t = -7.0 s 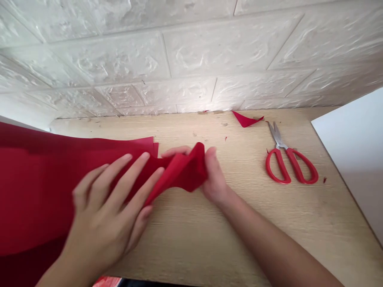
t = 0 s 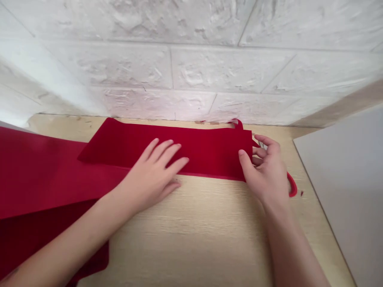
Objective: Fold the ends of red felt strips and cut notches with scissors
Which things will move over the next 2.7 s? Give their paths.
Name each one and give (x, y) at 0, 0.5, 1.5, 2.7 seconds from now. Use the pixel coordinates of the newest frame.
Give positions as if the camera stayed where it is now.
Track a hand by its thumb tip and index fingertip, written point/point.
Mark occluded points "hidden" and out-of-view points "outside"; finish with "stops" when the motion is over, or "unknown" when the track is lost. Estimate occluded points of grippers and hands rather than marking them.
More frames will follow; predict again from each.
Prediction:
dark red felt strip: (171, 149) (168, 141) (172, 141) (167, 143)
left hand: (176, 174)/(180, 156) (180, 168)/(183, 149) (186, 167)/(184, 165) (185, 166)/(184, 167)
right hand: (239, 149)/(251, 137) (241, 150)/(249, 137) (241, 158)/(240, 139) (243, 153)/(246, 138)

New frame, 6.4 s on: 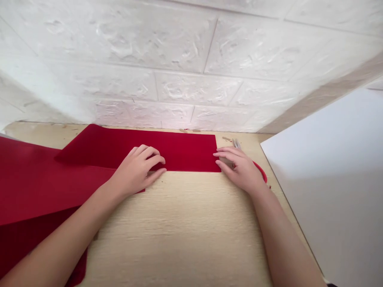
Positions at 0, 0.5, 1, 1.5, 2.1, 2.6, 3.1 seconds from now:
left hand: (164, 167)/(163, 165) (165, 167)/(165, 165) (165, 169)/(166, 166) (164, 168)/(164, 166) (166, 169)/(164, 166) (167, 168)/(165, 165) (109, 142)/(83, 135)
right hand: (219, 159)/(212, 156) (217, 161)/(212, 157) (215, 162)/(212, 156) (215, 162)/(212, 156) (217, 159)/(214, 155) (190, 151)/(199, 136) (191, 151)/(200, 136)

